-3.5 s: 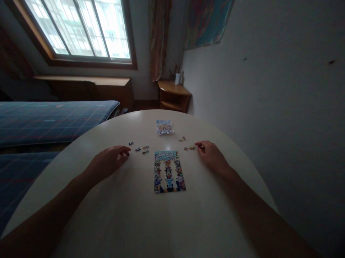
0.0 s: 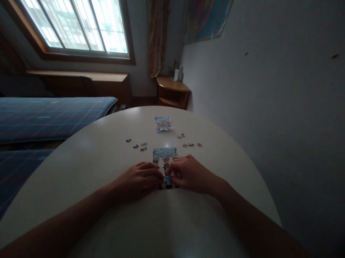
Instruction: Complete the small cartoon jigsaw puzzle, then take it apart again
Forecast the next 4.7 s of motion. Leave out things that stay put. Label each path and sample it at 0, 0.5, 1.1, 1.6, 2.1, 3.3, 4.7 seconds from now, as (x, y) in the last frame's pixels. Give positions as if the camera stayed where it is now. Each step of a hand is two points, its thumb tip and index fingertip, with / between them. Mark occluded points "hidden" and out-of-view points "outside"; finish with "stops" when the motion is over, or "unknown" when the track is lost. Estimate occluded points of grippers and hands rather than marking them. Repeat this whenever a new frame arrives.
blue jigsaw piece with a pale patch: (136, 147) (136, 147) (136, 147) hidden hidden (160, 167) (162, 172)
left hand: (158, 185)/(165, 185) (157, 187)/(165, 186) (136, 151)/(137, 146) (139, 152)/(139, 150) (138, 152)/(139, 150) (158, 165)/(158, 165) (159, 171)/(160, 173)
right hand: (172, 178)/(169, 177) (190, 145)/(190, 137) (186, 150)/(188, 141) (186, 150)/(187, 143) (185, 149)/(185, 140) (163, 169)/(158, 164) (164, 172)/(163, 174)

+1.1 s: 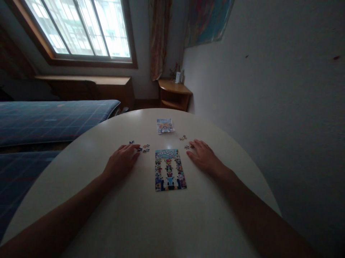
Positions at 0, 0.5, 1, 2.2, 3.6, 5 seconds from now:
blue jigsaw piece with a pale patch: (139, 150) hidden hidden (162, 168) (164, 173) (162, 172)
left hand: (138, 153)/(140, 147) (141, 154)/(141, 151) (141, 153)/(141, 152) (160, 166)/(160, 166) (161, 172)/(162, 174) (159, 169)/(161, 169)
right hand: (188, 151)/(190, 143) (187, 152)/(189, 144) (187, 151)/(187, 141) (165, 170)/(160, 165) (166, 173)/(165, 175) (166, 173)/(166, 175)

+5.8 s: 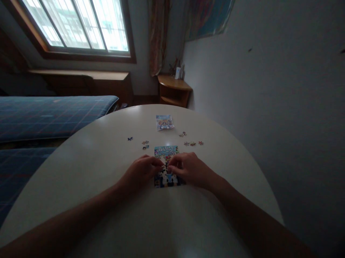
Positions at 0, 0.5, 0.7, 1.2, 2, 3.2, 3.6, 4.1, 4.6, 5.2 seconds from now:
dark blue jigsaw piece: (130, 138) (130, 138) (130, 138) (130, 138) hidden (157, 162) (163, 166) (166, 167) (169, 166) (171, 170)
left hand: (160, 167)/(163, 167) (163, 171)/(165, 171) (163, 172)/(164, 171) (163, 174)/(165, 174) (133, 144)/(136, 145) (155, 161)/(157, 162) (161, 166)/(163, 168) (163, 170)/(164, 170) (160, 173)/(163, 173) (160, 188)/(169, 187)
right hand: (170, 168)/(169, 169) (168, 182)/(167, 170) (167, 185)/(167, 172) (167, 184)/(166, 172) (170, 170)/(173, 161) (166, 167)/(165, 166) (165, 166)/(165, 165) (169, 167)/(164, 164) (174, 166)/(168, 167) (174, 167)/(170, 172)

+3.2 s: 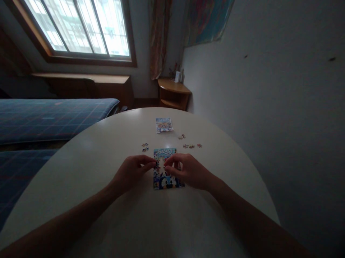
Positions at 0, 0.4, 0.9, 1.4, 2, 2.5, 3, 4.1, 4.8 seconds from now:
dark blue jigsaw piece: (156, 164) (163, 168) (165, 168) (168, 168) (170, 171) (170, 171) (172, 170) (171, 170) (172, 173)
left hand: (155, 162)/(156, 164) (161, 168)/(162, 170) (162, 171)/(163, 172) (160, 175)/(162, 175) (159, 190)/(168, 189) (158, 192)/(168, 189) (159, 192)/(167, 189) (157, 195)/(166, 189) (157, 195)/(167, 190)
right hand: (165, 168)/(165, 168) (164, 168)/(164, 167) (169, 169)/(163, 165) (173, 168)/(168, 169) (174, 169)/(169, 174) (173, 170)/(169, 173) (177, 170)/(172, 173) (175, 171)/(171, 171) (175, 173)/(172, 172)

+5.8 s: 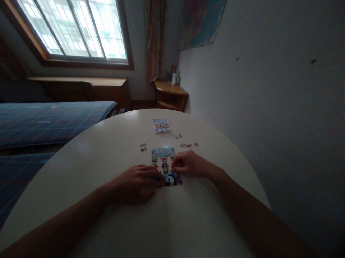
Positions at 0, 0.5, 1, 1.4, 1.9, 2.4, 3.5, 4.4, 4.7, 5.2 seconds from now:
dark blue jigsaw piece: (173, 171) (172, 173) (172, 176) (172, 177) stops
left hand: (152, 192)/(164, 187) (152, 189)/(165, 182) (154, 179)/(158, 157) (154, 179)/(157, 155) (150, 150)/(146, 136) (144, 149)/(147, 142) (143, 145)/(144, 144) stops
right hand: (174, 169)/(173, 169) (171, 172)/(172, 172) (169, 174)/(165, 150) (170, 183)/(163, 152) (178, 144)/(182, 134) (182, 144)/(183, 137) (183, 143)/(181, 142) (202, 137)/(198, 134) (202, 137)/(199, 135) (197, 143)/(197, 143)

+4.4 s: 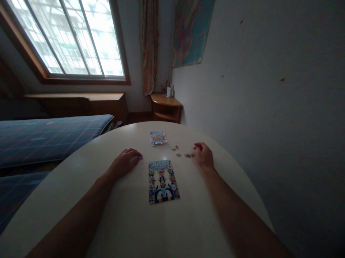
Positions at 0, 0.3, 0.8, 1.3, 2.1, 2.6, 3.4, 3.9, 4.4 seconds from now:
pinkish orange jigsaw piece: (192, 155) (192, 155) (192, 155) (190, 158) (190, 167) (190, 168) (173, 164) (163, 166) (163, 166)
left hand: (140, 158)/(141, 157) (140, 158)/(141, 157) (141, 159)/(142, 158) (139, 160)/(143, 154) (142, 160)/(144, 156) (142, 162)/(145, 157) (145, 158)/(147, 156) (163, 168)/(163, 166) (159, 167)/(161, 166)
right hand: (198, 147)/(194, 145) (198, 147)/(195, 145) (193, 154)/(193, 154) (192, 158)/(190, 156) (191, 168)/(191, 167) (191, 169)/(192, 167) (175, 165)/(173, 163) (167, 171)/(160, 167) (169, 171)/(165, 166)

